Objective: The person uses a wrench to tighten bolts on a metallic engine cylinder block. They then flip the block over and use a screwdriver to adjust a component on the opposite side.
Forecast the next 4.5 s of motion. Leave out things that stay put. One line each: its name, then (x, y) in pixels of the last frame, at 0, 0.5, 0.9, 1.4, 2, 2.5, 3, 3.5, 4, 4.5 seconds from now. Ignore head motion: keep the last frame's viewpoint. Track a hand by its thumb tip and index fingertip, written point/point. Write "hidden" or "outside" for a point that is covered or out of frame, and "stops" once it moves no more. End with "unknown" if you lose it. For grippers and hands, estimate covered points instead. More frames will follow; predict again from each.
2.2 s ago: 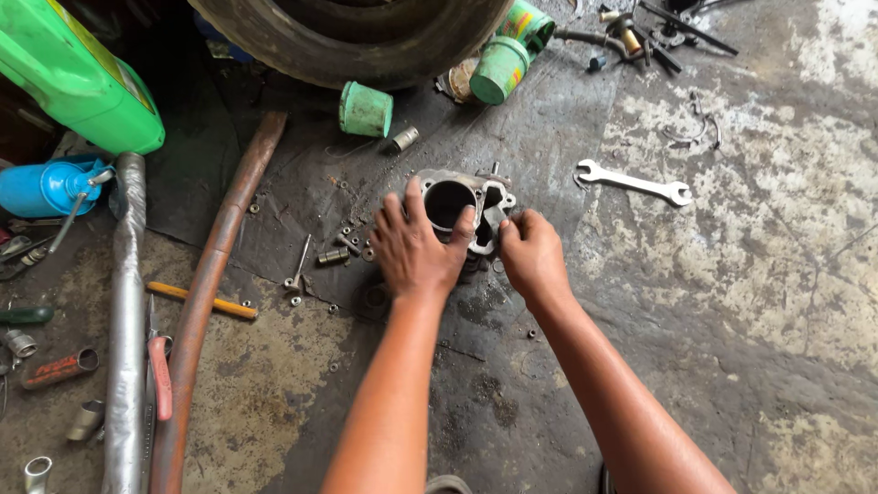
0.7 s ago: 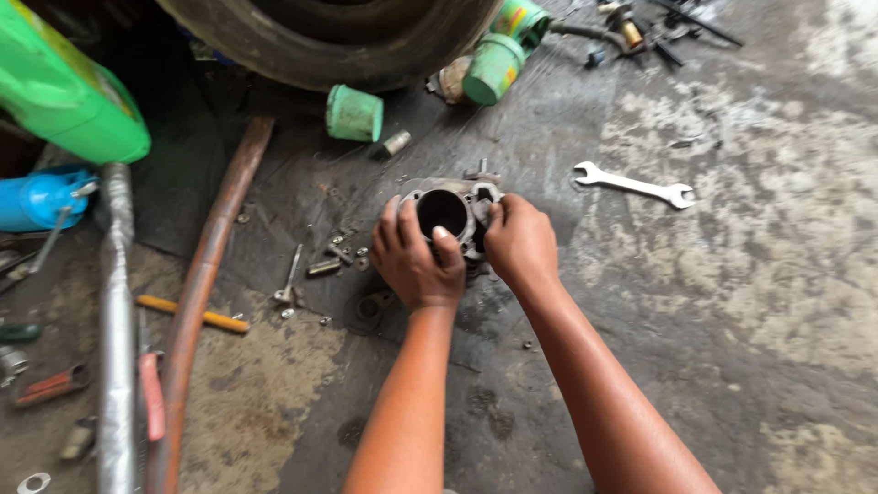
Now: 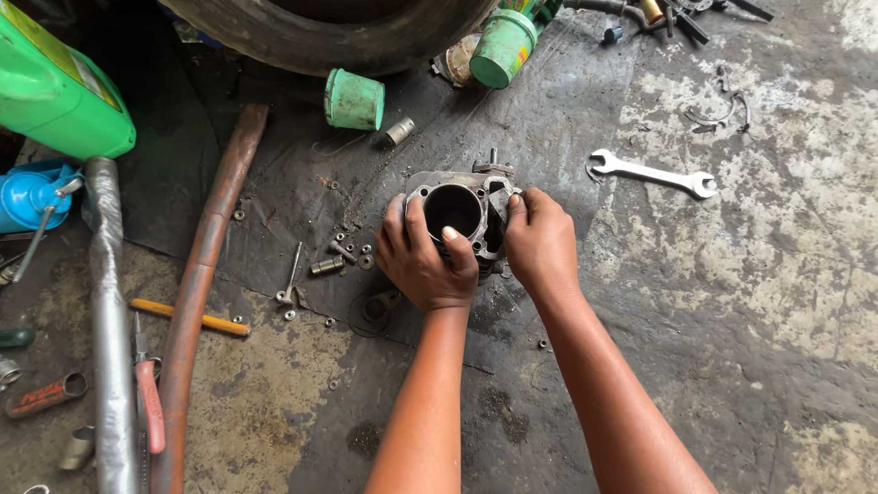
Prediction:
flat metal scraper blade: (499, 202) (501, 199) (501, 201) (501, 179) (499, 181) (493, 178) (487, 176) (579, 167) (611, 243) (611, 243)
right hand: (515, 195)/(522, 215) (520, 192)/(523, 213) (517, 194)/(522, 215) (519, 175)/(524, 182) (513, 195)/(518, 198) (506, 197)/(521, 207) (497, 183)/(506, 186) (592, 159)/(582, 176) (492, 200)/(488, 177) (499, 189)/(494, 183)

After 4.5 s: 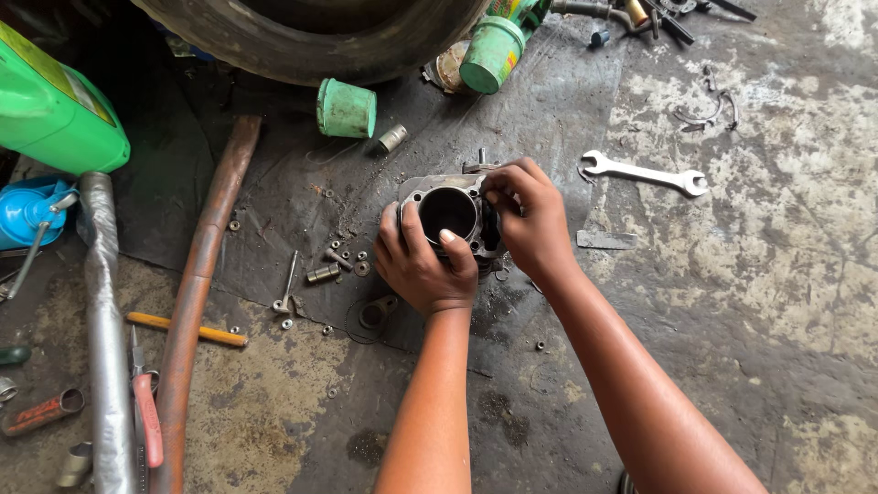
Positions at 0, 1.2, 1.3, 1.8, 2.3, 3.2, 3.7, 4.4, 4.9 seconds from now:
flat metal scraper blade: (606, 240) (499, 187) (490, 188) (485, 190) (488, 188) (487, 192) hidden hidden hidden
right hand: (494, 191)/(488, 185) (502, 178)/(524, 193) (495, 181)/(520, 194) (483, 176)/(511, 193) (489, 169)/(509, 187) (481, 179)/(507, 190) (498, 169)/(521, 187) (507, 220)/(508, 202) (511, 210)/(492, 196)

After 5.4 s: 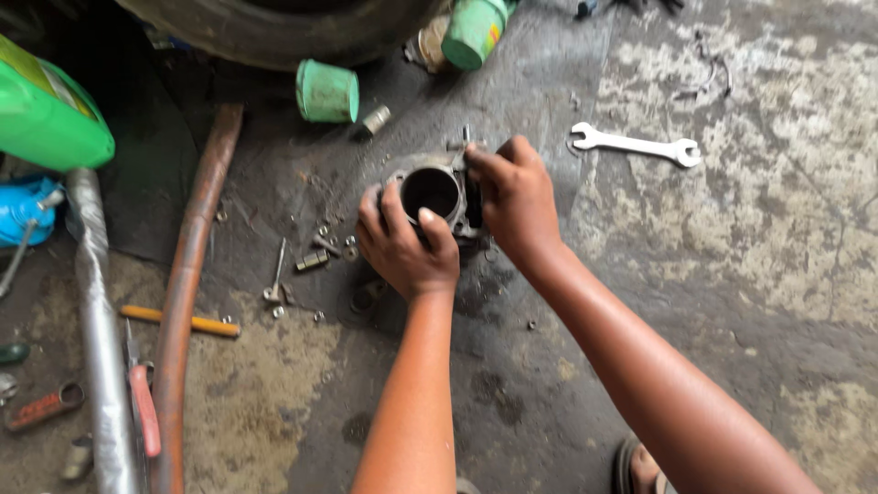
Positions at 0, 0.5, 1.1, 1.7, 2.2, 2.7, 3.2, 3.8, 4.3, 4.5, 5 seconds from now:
flat metal scraper blade: hidden hidden hidden hidden (486, 167) (484, 154) (489, 164) (470, 157) (503, 172) (499, 150) hidden
right hand: (477, 174)/(470, 151) (479, 190)/(484, 166) (476, 189)/(479, 167) (468, 176)/(468, 154) (472, 171)/(488, 162) (467, 167)/(483, 162) (476, 171)/(493, 169) (466, 168)/(490, 171) (509, 182)/(524, 177) (507, 167)/(507, 145) (474, 161)/(501, 167)

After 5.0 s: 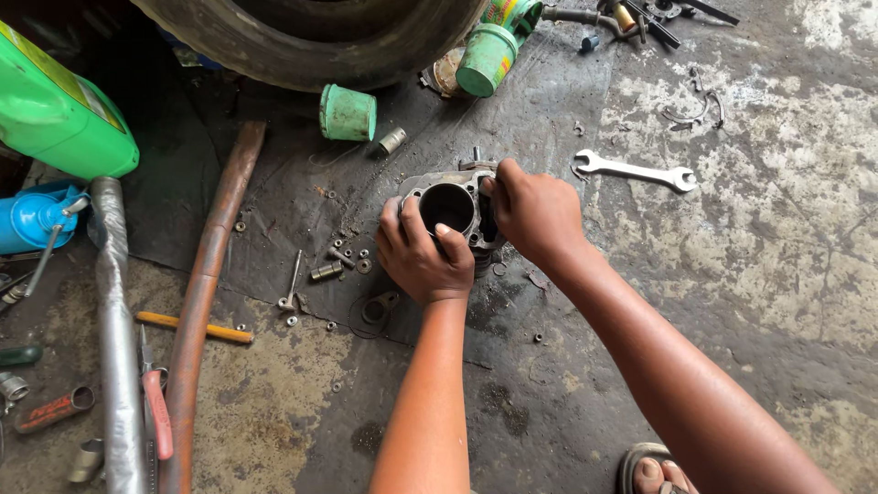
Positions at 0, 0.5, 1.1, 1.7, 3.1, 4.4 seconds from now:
silver open-end wrench: (635, 170) (635, 170) (635, 170) (635, 170) (626, 162) (505, 177)
right hand: (486, 180)/(510, 186) (482, 168)/(505, 184) (480, 173)/(500, 190) (473, 168)/(501, 188) (636, 181)/(644, 160) (512, 218)/(502, 154)

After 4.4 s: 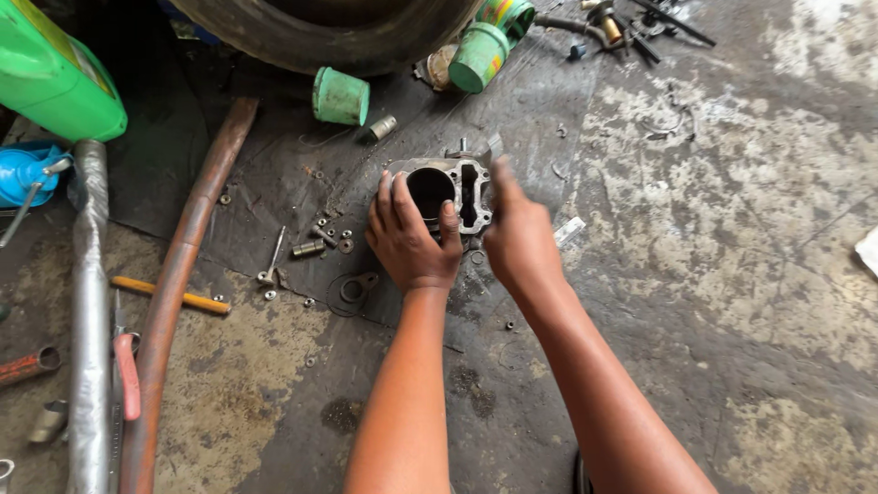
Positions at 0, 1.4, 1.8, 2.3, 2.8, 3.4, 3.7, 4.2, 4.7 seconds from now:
silver open-end wrench: (499, 167) (513, 146) (550, 163) (490, 196) (490, 190) (540, 190) (491, 192) (563, 156) (487, 194)
right hand: (503, 210)/(497, 148) (513, 188)/(506, 140) (540, 191)/(552, 141) (500, 218)/(492, 165) (500, 214)/(496, 170) (530, 205)/(545, 167) (500, 214)/(498, 171) (541, 195)/(555, 143) (514, 209)/(511, 155)

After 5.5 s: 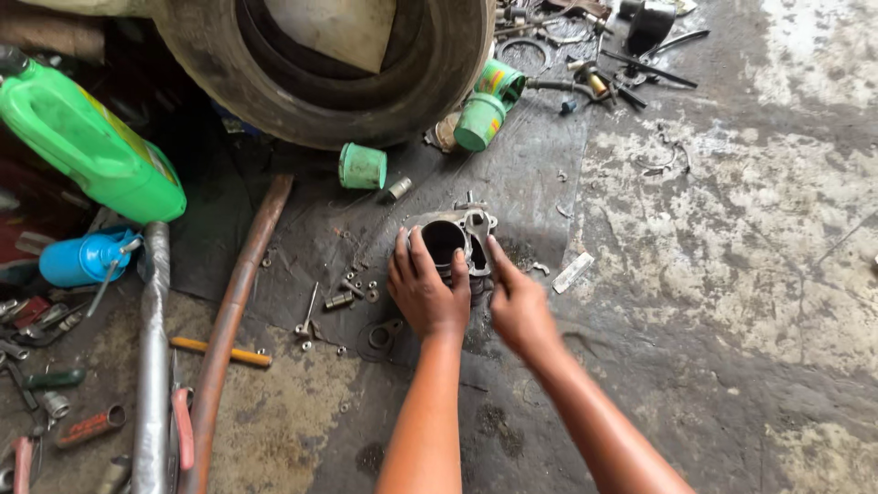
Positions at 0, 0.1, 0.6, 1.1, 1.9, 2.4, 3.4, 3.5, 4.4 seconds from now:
silver open-end wrench: (486, 247) (502, 239) (528, 212) (483, 247) (600, 258) (579, 252) stops
flat metal scraper blade: (572, 272) (572, 272) (572, 272) (572, 272) (572, 272) (531, 257) (452, 228) (451, 226) hidden
right hand: (499, 262)/(489, 213) (515, 249)/(501, 213) (529, 254)/(537, 196) (504, 270)/(495, 218) (586, 301)/(570, 267) (575, 280)/(577, 267) (476, 226)/(492, 228) (476, 225)/(489, 230) (471, 229)/(482, 237)

